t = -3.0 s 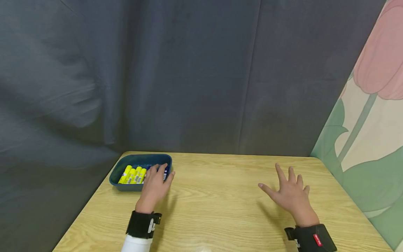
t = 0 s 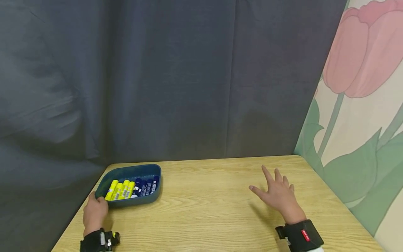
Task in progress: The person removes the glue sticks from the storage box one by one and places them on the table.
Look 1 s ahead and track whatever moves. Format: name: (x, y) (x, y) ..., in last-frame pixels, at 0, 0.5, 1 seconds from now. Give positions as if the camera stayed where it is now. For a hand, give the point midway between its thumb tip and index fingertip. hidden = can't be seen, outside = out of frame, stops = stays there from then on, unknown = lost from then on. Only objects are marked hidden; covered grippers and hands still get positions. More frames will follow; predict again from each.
right hand: (261, 177) (258, 178) (250, 182)

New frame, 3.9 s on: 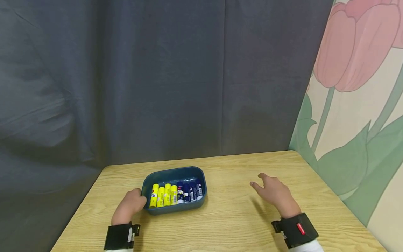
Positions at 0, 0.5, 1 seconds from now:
right hand: (260, 181) (249, 178) (237, 174)

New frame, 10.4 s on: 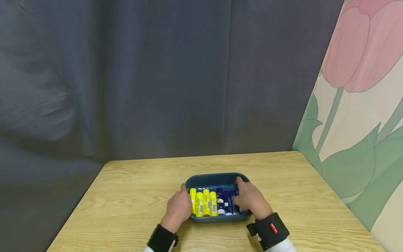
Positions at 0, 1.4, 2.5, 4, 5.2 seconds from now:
blue glue stick: (238, 194) (251, 191) (260, 191) (263, 199) (263, 199)
right hand: (240, 190) (250, 182) (260, 182) (264, 191) (265, 191)

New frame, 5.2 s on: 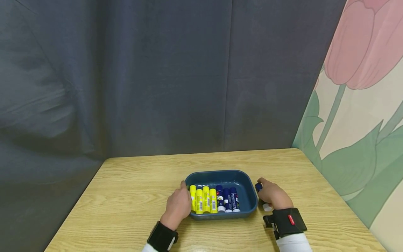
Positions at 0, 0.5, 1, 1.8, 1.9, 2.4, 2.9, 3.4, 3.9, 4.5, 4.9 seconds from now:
right hand: (265, 188) (267, 188) (267, 188) (267, 183) (266, 182) (256, 181) (246, 183) (240, 186) (238, 187) stops

